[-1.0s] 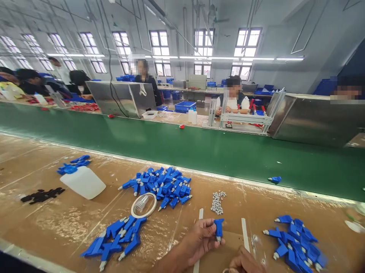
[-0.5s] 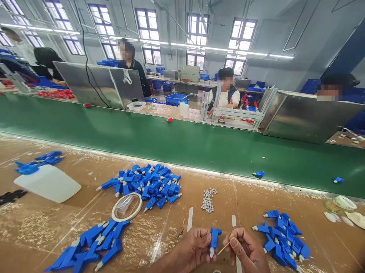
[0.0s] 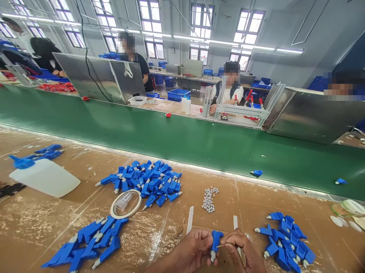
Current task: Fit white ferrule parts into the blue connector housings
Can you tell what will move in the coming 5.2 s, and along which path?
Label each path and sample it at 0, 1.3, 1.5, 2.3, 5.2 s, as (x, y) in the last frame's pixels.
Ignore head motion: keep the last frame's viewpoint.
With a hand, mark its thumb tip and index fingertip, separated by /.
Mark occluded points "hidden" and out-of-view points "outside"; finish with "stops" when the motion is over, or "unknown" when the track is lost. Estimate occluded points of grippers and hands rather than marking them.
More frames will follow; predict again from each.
blue connector housing: (216, 243) (212, 240) (212, 235) (198, 213) (203, 216)
thin wooden stick: (222, 246) (223, 272) outside hidden hidden
blue connector housing: (257, 173) (257, 173) (257, 173) (241, 187) (249, 199)
left hand: (216, 237)/(217, 249) (213, 236)/(213, 243) (210, 233)/(212, 239) (195, 214)/(199, 214) (201, 217)/(206, 220)

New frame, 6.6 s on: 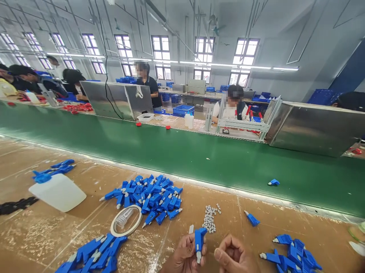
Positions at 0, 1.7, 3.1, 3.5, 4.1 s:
blue connector housing: (252, 218) (252, 218) (252, 218) (252, 218) (278, 256)
blue connector housing: (274, 183) (274, 183) (244, 183) (226, 201) (197, 230)

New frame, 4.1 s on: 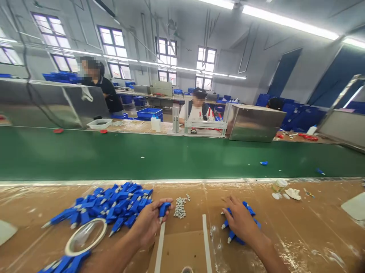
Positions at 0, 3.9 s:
blue connector housing: (164, 210) (162, 221)
left hand: (165, 202)/(170, 201) (164, 221)/(167, 218)
right hand: (225, 211)/(217, 207) (197, 229)/(194, 227)

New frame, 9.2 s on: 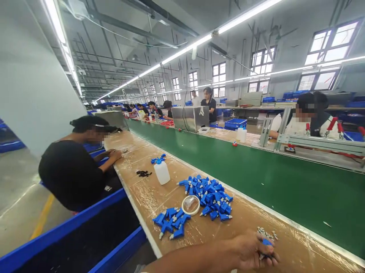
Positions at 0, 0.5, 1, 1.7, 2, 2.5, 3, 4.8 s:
blue connector housing: (266, 244) (242, 243) (187, 177) (190, 177) (191, 179) (189, 175) (182, 173) (225, 218)
left hand: (281, 253)/(273, 246) (243, 243)/(248, 253) (191, 175)/(188, 174) (191, 177)/(192, 181) (190, 179)/(190, 179) (189, 174)/(188, 176) (182, 171)/(186, 174) (229, 221)/(232, 218)

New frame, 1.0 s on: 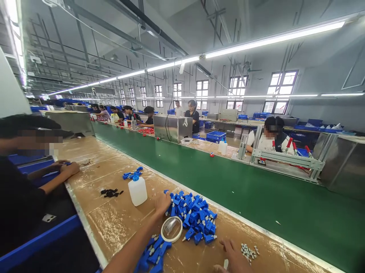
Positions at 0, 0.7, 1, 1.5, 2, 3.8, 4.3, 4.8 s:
blue connector housing: (167, 193) (171, 192) (171, 194) (169, 190) (162, 188) (209, 236) hidden hidden
large pile of blue connectors: (193, 215) (193, 215) (193, 207) (189, 206) (188, 206) (186, 209) stops
left hand: (172, 190)/(168, 189) (171, 192)/(172, 196) (171, 194)/(170, 194) (169, 189)/(168, 190) (162, 186)/(165, 189) (213, 239)/(216, 234) (178, 223)/(178, 218) (175, 213)/(171, 210)
right hand: (221, 268)/(215, 245) (212, 232)/(217, 209) (204, 192)/(203, 191) (184, 190)/(184, 187) (188, 185)/(189, 181) unknown

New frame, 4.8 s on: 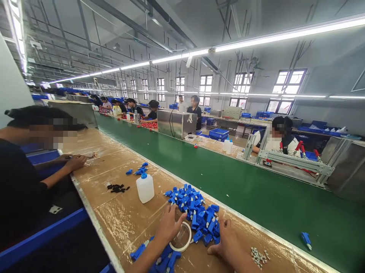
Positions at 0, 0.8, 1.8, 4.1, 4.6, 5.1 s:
large pile of blue connectors: (197, 212) (190, 201) (178, 185) (161, 180) (160, 181) (159, 183)
blue connector housing: hidden (208, 181) (208, 181) (187, 169) hidden hidden
left hand: (184, 214)/(179, 210) (169, 204)/(162, 198) (169, 180)/(163, 179) unknown

